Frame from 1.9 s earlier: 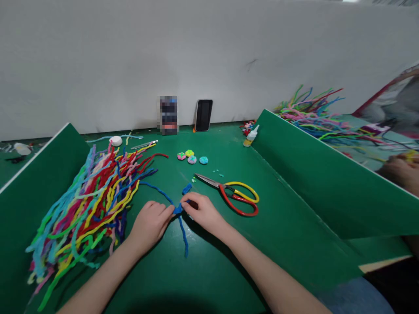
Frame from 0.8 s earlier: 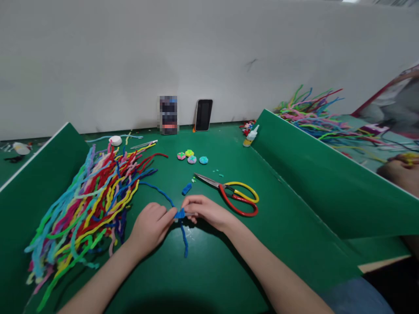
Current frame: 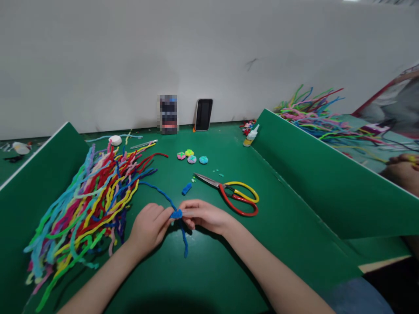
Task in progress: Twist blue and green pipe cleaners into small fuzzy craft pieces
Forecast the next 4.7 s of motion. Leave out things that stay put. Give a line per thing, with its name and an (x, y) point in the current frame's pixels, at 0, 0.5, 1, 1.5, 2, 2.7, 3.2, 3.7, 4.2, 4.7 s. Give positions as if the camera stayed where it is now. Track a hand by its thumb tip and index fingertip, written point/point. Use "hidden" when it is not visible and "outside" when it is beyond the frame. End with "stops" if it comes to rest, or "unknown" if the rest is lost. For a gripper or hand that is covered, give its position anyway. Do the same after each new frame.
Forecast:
blue pipe cleaner coil: (177, 215) (173, 207) (171, 204) (171, 203) (172, 203) (171, 204) (170, 203) (171, 204) stops
left hand: (172, 216)/(175, 213) (170, 211)/(172, 210) (169, 207)/(168, 206) (168, 205)/(167, 206) (168, 205)/(167, 208) (168, 206)/(165, 210) (168, 206)/(164, 209) (168, 206)/(164, 209) stops

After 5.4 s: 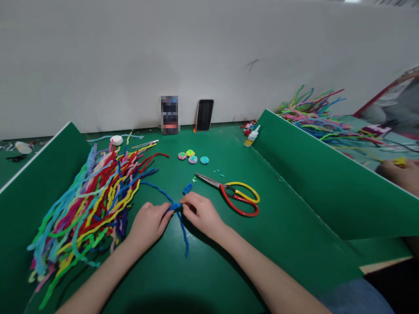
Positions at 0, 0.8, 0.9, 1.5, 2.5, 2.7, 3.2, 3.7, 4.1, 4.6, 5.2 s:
blue pipe cleaner coil: (175, 207) (177, 207) (177, 207) (177, 208) (182, 214) (182, 216) (179, 215) (176, 209) stops
left hand: (173, 210)/(169, 214) (173, 212)/(170, 214) (174, 212)/(171, 214) (175, 211)/(172, 211) (174, 215)/(176, 211) (173, 215)/(176, 211) (173, 215)/(176, 210) (173, 212)/(173, 213) (174, 211)/(177, 201) stops
right hand: (185, 205)/(180, 209) (185, 204)/(180, 207) (185, 204)/(180, 207) (185, 203)/(180, 207) (189, 212)/(186, 214) (188, 215)/(187, 215) (185, 216)/(185, 217) (181, 213)/(183, 211) (180, 211)/(183, 211) stops

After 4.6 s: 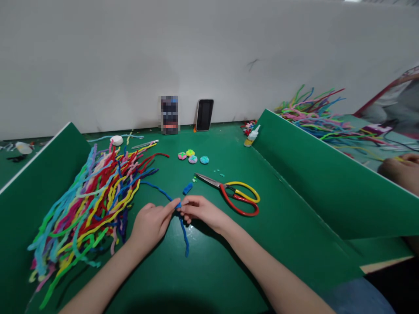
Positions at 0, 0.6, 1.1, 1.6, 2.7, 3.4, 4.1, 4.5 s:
left hand: (172, 210)/(179, 201) (170, 210)/(177, 202) (171, 208)/(178, 202) (172, 210)/(179, 204) (169, 204)/(170, 198) (170, 207)/(173, 207) (172, 210)/(175, 211) (170, 205)/(171, 200)
right hand: (178, 209)/(182, 211) (178, 211)/(182, 210) (178, 208)/(178, 212) (177, 206)/(182, 215) (181, 200)/(187, 210) (180, 204)/(184, 210) stops

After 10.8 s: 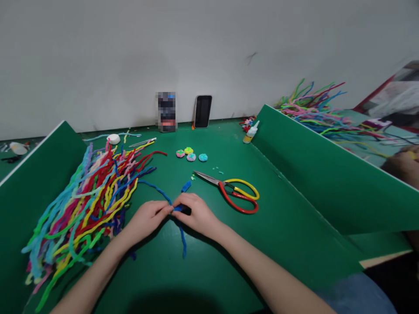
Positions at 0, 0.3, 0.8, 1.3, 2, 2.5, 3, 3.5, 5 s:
left hand: (173, 206)/(163, 219) (171, 207)/(160, 217) (169, 208)/(155, 218) (163, 211)/(152, 223) (160, 214)/(146, 224) (157, 213)/(145, 223) (157, 214)/(145, 223) (164, 216)/(165, 214) (168, 214)/(172, 218)

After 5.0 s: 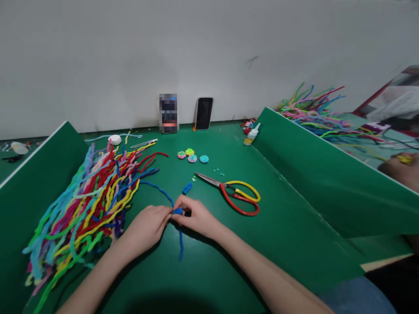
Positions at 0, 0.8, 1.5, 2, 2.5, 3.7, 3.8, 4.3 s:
blue pipe cleaner coil: (178, 211) (182, 209) (183, 208) (185, 208) (191, 194) (190, 188) stops
flat translucent gray stick: (170, 215) (173, 212) (172, 211) (171, 210) (170, 211) (165, 193) (166, 193) (160, 191)
long blue pipe cleaner: (172, 202) (172, 202) (172, 202) (172, 202) (172, 202) (171, 194) stops
left hand: (170, 215)/(174, 219) (181, 214)/(171, 222) (180, 214)/(163, 221) (179, 214)/(161, 219) (179, 215)/(162, 221) (164, 197)/(169, 195) (163, 198)/(168, 195) (156, 197)/(158, 197)
right hand: (172, 217)/(176, 214) (176, 214)/(181, 209) (176, 214)/(180, 209) (176, 213)/(180, 209) (188, 195)/(185, 192) (189, 205)/(182, 202) (191, 204)/(183, 199) (191, 201)/(187, 202)

